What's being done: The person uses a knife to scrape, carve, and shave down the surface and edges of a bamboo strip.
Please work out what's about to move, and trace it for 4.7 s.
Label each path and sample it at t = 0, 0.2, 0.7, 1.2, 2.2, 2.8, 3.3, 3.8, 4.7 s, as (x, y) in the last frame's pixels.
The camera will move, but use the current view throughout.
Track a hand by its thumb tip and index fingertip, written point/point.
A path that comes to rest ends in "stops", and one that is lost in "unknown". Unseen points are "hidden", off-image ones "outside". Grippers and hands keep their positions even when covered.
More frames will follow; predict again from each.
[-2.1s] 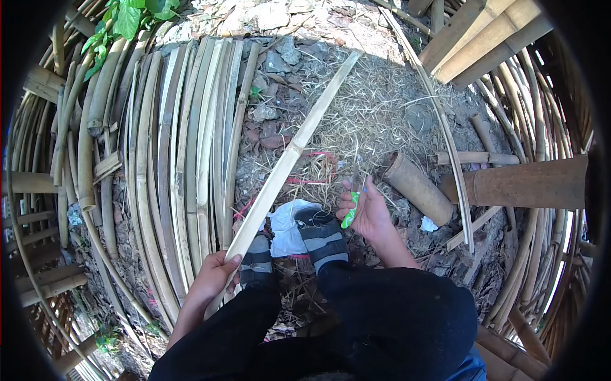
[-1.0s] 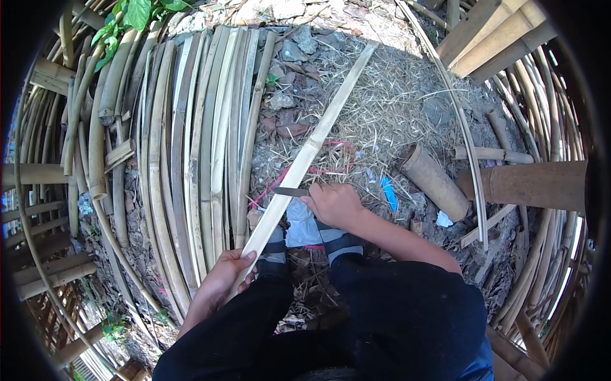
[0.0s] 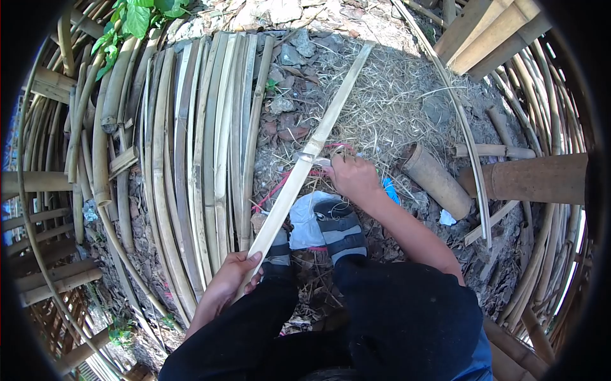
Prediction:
green-handled knife: (327, 163) (327, 167) (328, 163) (355, 154) (325, 165) (324, 164) (307, 190) (303, 192) (307, 141)
right hand: (327, 167)/(342, 166) (322, 169)/(326, 180) (328, 167)/(344, 166) (361, 142)/(352, 163) (325, 164)/(328, 174) (324, 163)/(328, 175) (308, 184)/(314, 203) (302, 199)/(315, 192) (300, 142)/(314, 147)

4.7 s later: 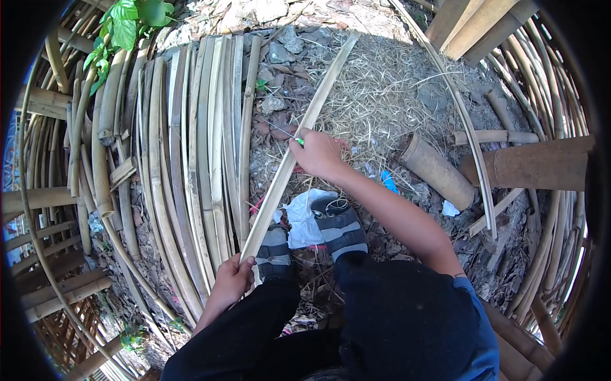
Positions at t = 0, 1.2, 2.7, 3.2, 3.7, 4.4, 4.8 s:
long pale bamboo strip: (284, 171) (276, 177) stops
green-handled knife: (297, 139) (295, 181) (294, 192) (313, 151) (316, 145) (328, 140) (303, 168)
right hand: (290, 141)/(306, 145) (294, 186)/(308, 183) (289, 199)/(306, 194) (306, 157)/(324, 157) (297, 144)/(317, 157) (319, 136)/(325, 142) (298, 174)/(314, 172)

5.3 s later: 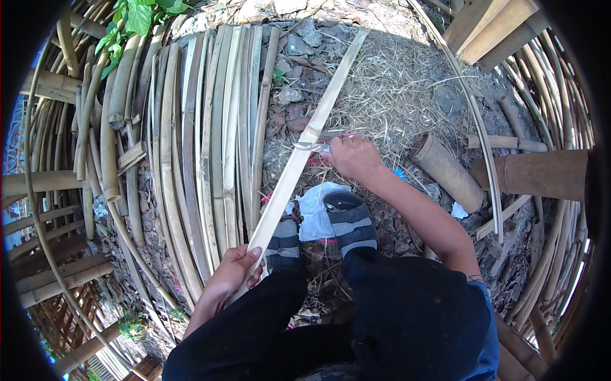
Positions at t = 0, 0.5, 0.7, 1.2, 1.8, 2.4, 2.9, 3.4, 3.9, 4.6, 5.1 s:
long pale bamboo strip: (293, 169) (289, 170) (283, 171) (272, 165) (288, 172) stops
green-handled knife: (327, 149) (384, 103) (391, 128) (380, 109) (285, 204) (279, 224) (320, 154) (294, 188) (280, 214) (309, 160) (307, 171)
left hand: (259, 248)/(261, 262) (252, 261)/(255, 271) (243, 259)/(246, 272) (230, 246)/(230, 260) (255, 230)/(257, 244) (256, 232)/(258, 244) (252, 231)/(248, 245) (259, 230)/(258, 235) (259, 230)/(258, 230) (260, 235)/(259, 241) (260, 235)/(259, 242)
right hand: (325, 155)/(342, 149) (374, 109)/(399, 109) (381, 148)/(399, 127) (378, 114)/(390, 121) (283, 211)/(298, 205) (278, 231)/(291, 220) (318, 159)/(333, 158) (292, 196)/(308, 191) (278, 221)/(293, 213) (311, 164)/(324, 164) (303, 182)/(316, 180)

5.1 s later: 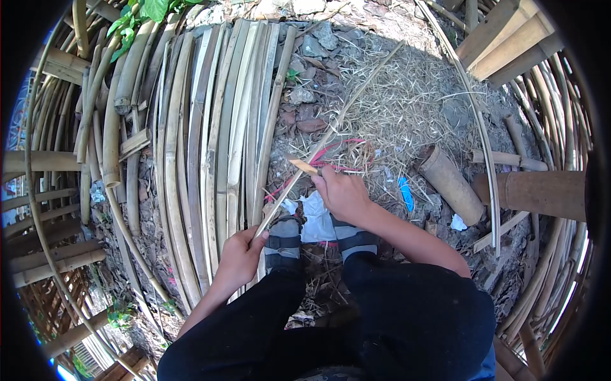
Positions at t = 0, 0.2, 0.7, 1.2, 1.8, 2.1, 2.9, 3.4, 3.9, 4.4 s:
green-handled knife: (317, 172) (345, 135) (335, 150) (322, 166) (334, 155) (332, 161) (321, 176) (347, 145) (325, 173) (372, 127)
left hand: (265, 233)/(263, 240) (265, 234)/(262, 241) (265, 236)/(265, 237) (265, 237)/(264, 243) (267, 238)/(263, 256) (267, 238)/(262, 257) (264, 239)/(267, 248) (266, 237)/(263, 258) (267, 241)/(265, 254) (265, 244)/(267, 255)
right hand: (312, 183)/(325, 182) (345, 141)/(355, 146) (331, 155)/(343, 159) (321, 172)/(333, 173) (331, 161)/(341, 161) (332, 165)/(343, 165) (320, 182)/(333, 179) (349, 138)/(353, 152) (318, 178)/(338, 177) (372, 129)/(382, 140)

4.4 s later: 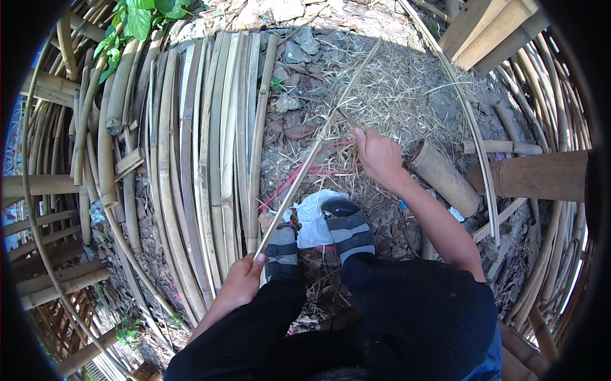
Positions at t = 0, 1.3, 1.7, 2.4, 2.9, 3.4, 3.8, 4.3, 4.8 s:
green-handled knife: (357, 129) (334, 155) (306, 215) (384, 104) (340, 148) stops
left hand: (261, 254)/(264, 264) (258, 251)/(266, 264) (259, 253)/(266, 266) (259, 255)/(269, 270) (259, 250)/(274, 268) stops
right hand: (357, 131)/(369, 141) (327, 162)/(346, 164) (306, 212)/(328, 200) (380, 105)/(391, 120) (332, 152)/(348, 151) (330, 156)/(350, 157) (317, 182)/(337, 175) (317, 186)/(337, 177) (329, 158)/(350, 160)

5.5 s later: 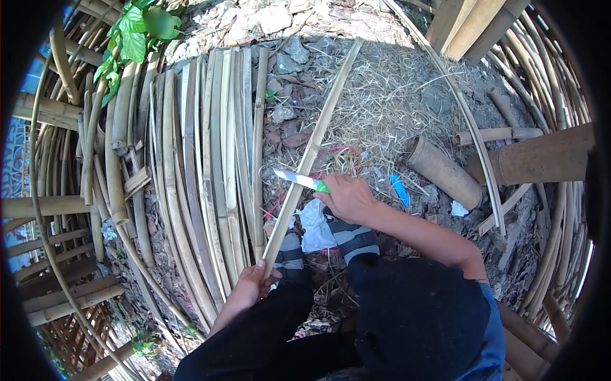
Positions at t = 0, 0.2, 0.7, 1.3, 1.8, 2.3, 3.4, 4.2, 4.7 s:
long pale bamboo strip: (299, 184) (298, 184) (298, 184) (299, 183) (287, 176) (280, 201) (262, 193) (318, 179) (321, 177)
green-handled knife: (318, 186) (320, 187) (333, 155) (349, 136) (313, 191) (308, 200) (281, 231) (303, 235) (318, 212)
left hand: (260, 258)/(279, 277) (261, 257)/(280, 276) (262, 258)/(280, 277) (260, 260)/(279, 279) (254, 247)/(267, 261) (255, 269)/(266, 261) (231, 248)/(250, 268) (284, 236)/(299, 245) (285, 237)/(300, 245)
right hand: (317, 196)/(329, 184) (317, 199)/(328, 183) (320, 180)/(338, 174) (345, 142)/(362, 147) (310, 206)/(328, 190) (300, 211)/(307, 217) (279, 232)/(288, 249) (299, 234)/(310, 247) (315, 213)/(327, 226)

